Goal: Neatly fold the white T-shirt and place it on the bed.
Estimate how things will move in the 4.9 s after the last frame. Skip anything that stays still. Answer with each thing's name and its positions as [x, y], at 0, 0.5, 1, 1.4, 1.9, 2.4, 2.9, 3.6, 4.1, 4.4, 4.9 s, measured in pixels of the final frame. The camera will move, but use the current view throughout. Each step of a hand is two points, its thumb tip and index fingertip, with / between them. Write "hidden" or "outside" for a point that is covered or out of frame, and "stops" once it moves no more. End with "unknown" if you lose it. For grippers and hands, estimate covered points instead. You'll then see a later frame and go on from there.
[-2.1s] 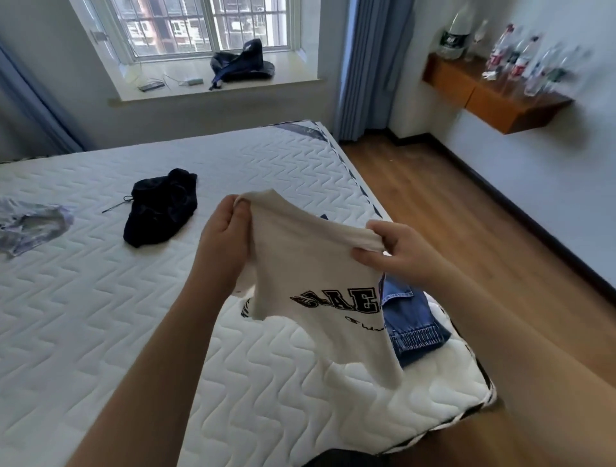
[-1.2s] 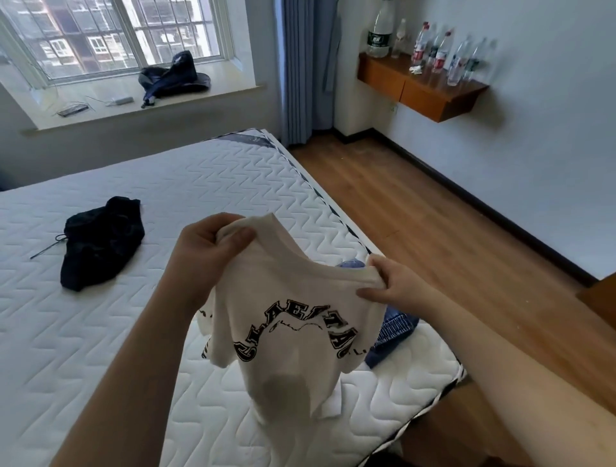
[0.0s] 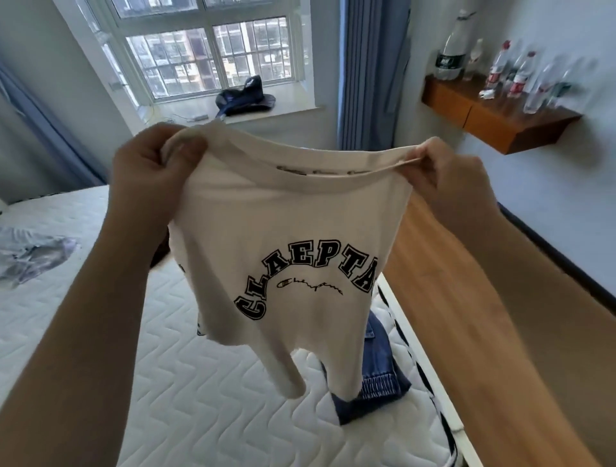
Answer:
white T-shirt with black lettering: [287, 255] [345, 221] [400, 213] [504, 175] [525, 183] [519, 202] [543, 169] [525, 129] [433, 128] [391, 119] [350, 101]
left hand: [198, 138]/[203, 140] [269, 89]/[275, 92] [361, 103]/[353, 99] [447, 85]/[432, 88] [434, 134]/[442, 122] [447, 141]/[443, 136] [465, 117]/[469, 118] [468, 91]/[472, 92] [380, 85]/[383, 87] [342, 85]/[346, 86] [318, 76]/[322, 75]
right hand: [399, 163]/[409, 162] [463, 125]/[476, 94] [510, 125]/[514, 124] [586, 100]/[584, 99] [577, 135]/[565, 135] [588, 136]/[577, 139] [571, 103]/[565, 109] [527, 75]/[524, 77] [436, 76]/[436, 73] [391, 72]/[388, 69] [325, 66]/[326, 67]

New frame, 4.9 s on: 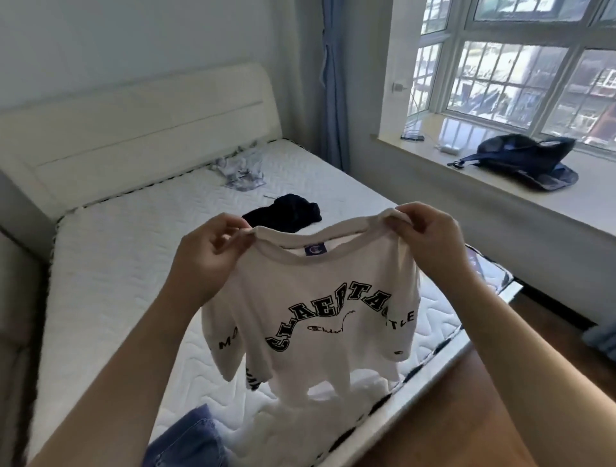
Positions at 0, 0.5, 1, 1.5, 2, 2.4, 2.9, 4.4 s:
white T-shirt with black lettering: [316, 308] [257, 297] [246, 270] [275, 247] [291, 225] [294, 232] [288, 246] [267, 251]
left hand: [254, 231]/[254, 235] [217, 237]/[223, 238] [194, 223]/[191, 215] [212, 199]/[206, 210] [230, 185]/[229, 186] [283, 192]/[282, 190] [279, 196]/[279, 193] [186, 215]/[184, 220]
right hand: [388, 217]/[386, 219] [277, 211]/[276, 210] [288, 191]/[291, 190] [306, 192]/[308, 190] [295, 171]/[298, 163] [273, 189]/[271, 180] [278, 188]/[278, 182] [319, 162]/[311, 168]

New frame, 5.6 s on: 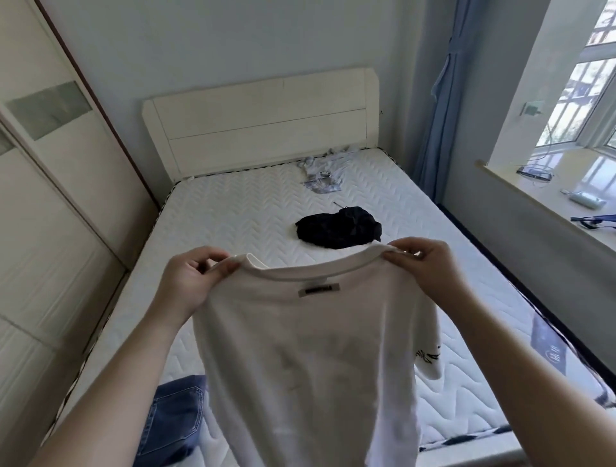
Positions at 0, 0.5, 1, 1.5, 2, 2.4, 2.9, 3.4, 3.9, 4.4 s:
white T-shirt with black lettering: [316, 364] [286, 325] [295, 309] [306, 309] [310, 314] [309, 316] [306, 327] [309, 327] [321, 318] [337, 313]
left hand: [236, 258]/[230, 257] [242, 248]/[238, 254] [255, 249]/[252, 252] [267, 257]/[266, 258] [272, 265]/[271, 267] [272, 265]/[271, 267] [257, 288]/[257, 297] [318, 302]/[318, 295] [359, 280]/[362, 271] [361, 267]/[360, 268]
right hand: [383, 254]/[387, 248] [343, 244]/[345, 242] [335, 243]/[332, 240] [331, 248]/[330, 249] [329, 257]/[330, 258] [323, 256]/[323, 257] [358, 279]/[359, 282] [360, 301]/[365, 302] [396, 297]/[400, 293] [399, 287]/[401, 284]

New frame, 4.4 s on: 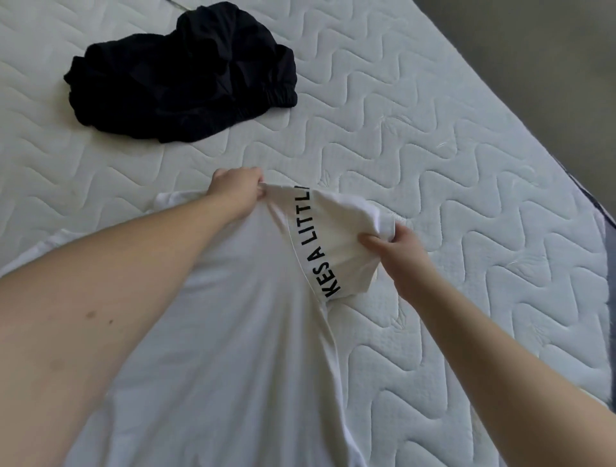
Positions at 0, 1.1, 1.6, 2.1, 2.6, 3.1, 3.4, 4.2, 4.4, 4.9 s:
white T-shirt with black lettering: [217, 342] [199, 365] [175, 405] [169, 462] outside [189, 442] [204, 449] [213, 421] [209, 420] [201, 425]
left hand: [261, 184]/[259, 187] [333, 325]/[339, 319] [350, 432]/[359, 424] outside outside outside outside outside outside outside
right hand: [361, 236]/[365, 226] [342, 327]/[340, 333] outside outside outside outside outside outside outside outside

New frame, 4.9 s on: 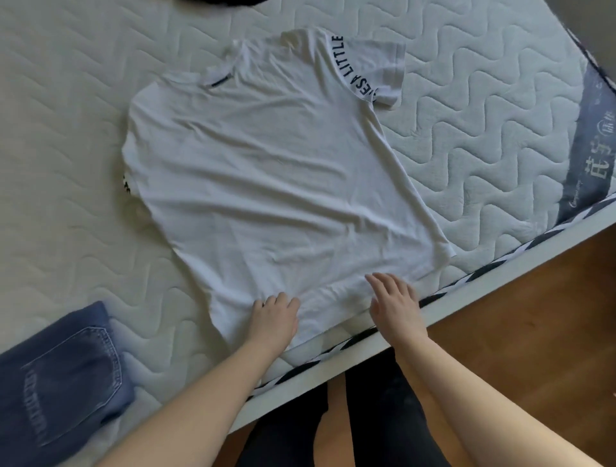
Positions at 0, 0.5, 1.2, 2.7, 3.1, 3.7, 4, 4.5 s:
white T-shirt with black lettering: [284, 183] [290, 194] [279, 200] [274, 204] [252, 205] [268, 192] [236, 187] [248, 175]
left hand: [296, 318]/[293, 304] [256, 364]/[224, 345] [267, 333]/[259, 310] [245, 382]/[237, 372] [183, 331]/[188, 317] [144, 260]/[144, 247] [82, 176]/[122, 179] [123, 202]/[124, 200]
right hand: [376, 298]/[370, 272] [283, 353]/[272, 318] [276, 333]/[256, 324] [269, 332]/[246, 314] [194, 280]/[187, 268] [161, 192]/[164, 192] [120, 179]/[111, 183] [153, 174]/[137, 173]

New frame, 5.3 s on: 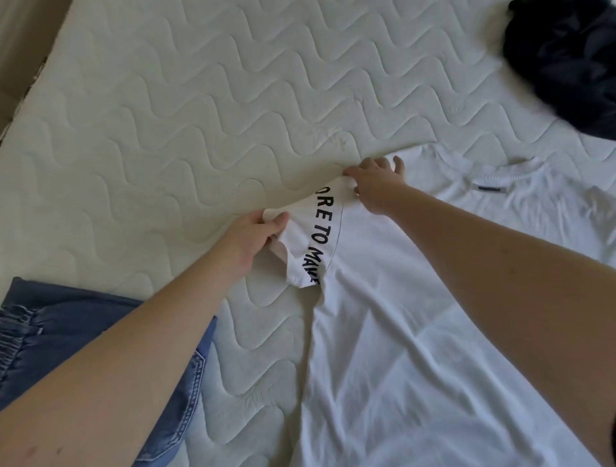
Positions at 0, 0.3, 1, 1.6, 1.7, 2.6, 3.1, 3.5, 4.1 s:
white T-shirt with black lettering: [462, 318] [459, 309] [457, 326] [464, 355] [463, 357] [480, 369] [469, 385] [479, 403] [504, 451]
left hand: [288, 217]/[288, 221] [271, 181]/[271, 179] [275, 225]/[271, 226] [302, 361]/[296, 366] [309, 395]/[301, 398] outside outside outside outside
right hand: [361, 187]/[347, 168] [363, 161]/[371, 154] [340, 228]/[342, 193] [326, 357]/[323, 338] [327, 371]/[321, 346] outside outside outside outside

